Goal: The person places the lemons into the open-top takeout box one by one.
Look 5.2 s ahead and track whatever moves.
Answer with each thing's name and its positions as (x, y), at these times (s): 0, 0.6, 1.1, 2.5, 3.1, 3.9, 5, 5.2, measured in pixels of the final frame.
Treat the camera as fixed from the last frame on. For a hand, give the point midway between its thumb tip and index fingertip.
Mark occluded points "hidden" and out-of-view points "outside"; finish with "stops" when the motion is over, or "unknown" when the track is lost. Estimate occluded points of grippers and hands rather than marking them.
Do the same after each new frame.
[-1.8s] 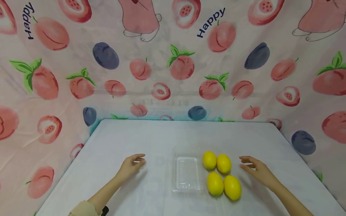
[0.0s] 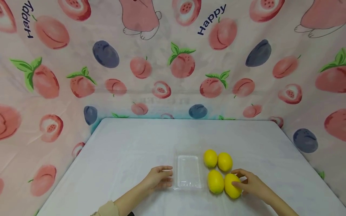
yellow lemon: (232, 186) (233, 186) (235, 184) (223, 164) (211, 159) (198, 154) (184, 158) (184, 158)
right hand: (231, 177) (231, 177) (233, 173) (221, 157) (210, 152) (197, 148) (182, 153) (182, 153)

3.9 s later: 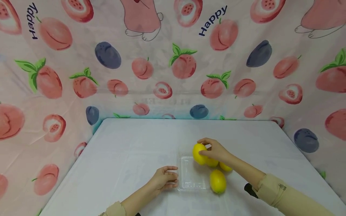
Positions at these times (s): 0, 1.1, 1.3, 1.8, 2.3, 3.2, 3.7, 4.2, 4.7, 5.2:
yellow lemon: (200, 154) (186, 158) (186, 158) stops
right hand: (199, 148) (184, 152) (184, 153) (185, 154) (185, 154) (188, 153) (192, 153) (197, 154) (208, 159) (217, 166)

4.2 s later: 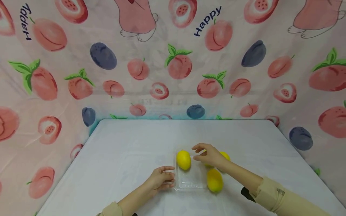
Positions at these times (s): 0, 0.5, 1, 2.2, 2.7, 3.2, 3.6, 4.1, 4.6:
yellow lemon: (215, 181) (215, 181) (215, 181) (215, 182) (215, 182) (215, 182) (216, 181) (218, 179) (219, 173)
right hand: (194, 153) (204, 159) (214, 166) (212, 178) (212, 178) (213, 177) (214, 176) (216, 174) (217, 169)

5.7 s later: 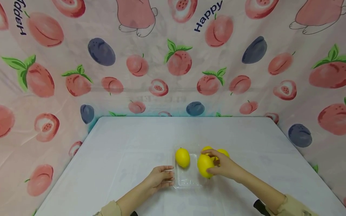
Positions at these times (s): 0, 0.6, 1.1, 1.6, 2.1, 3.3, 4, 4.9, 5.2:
yellow lemon: (206, 166) (194, 169) (189, 172) (186, 175) (184, 176) stops
right hand: (204, 162) (192, 165) (186, 167) (183, 170) (181, 173) (183, 168) (186, 164) (199, 155) (203, 153)

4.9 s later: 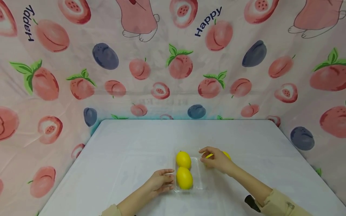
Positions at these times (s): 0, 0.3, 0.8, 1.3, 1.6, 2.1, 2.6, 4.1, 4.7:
yellow lemon: (227, 156) (227, 156) (227, 156) (227, 156) (227, 156) (223, 162) (223, 163) (227, 157) (224, 153)
right hand: (200, 157) (204, 155) (214, 148) (222, 147) (224, 149) (222, 154) (221, 156) (225, 150) (222, 146)

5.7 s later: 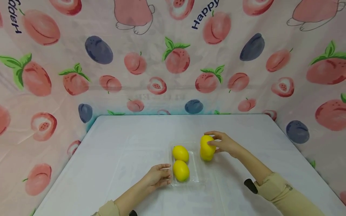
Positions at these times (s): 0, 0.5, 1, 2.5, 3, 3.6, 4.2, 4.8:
yellow lemon: (208, 145) (200, 147) (195, 150) (191, 156) stops
right hand: (206, 138) (197, 140) (191, 145) (187, 151) (193, 149) (198, 142) (205, 140) (207, 142)

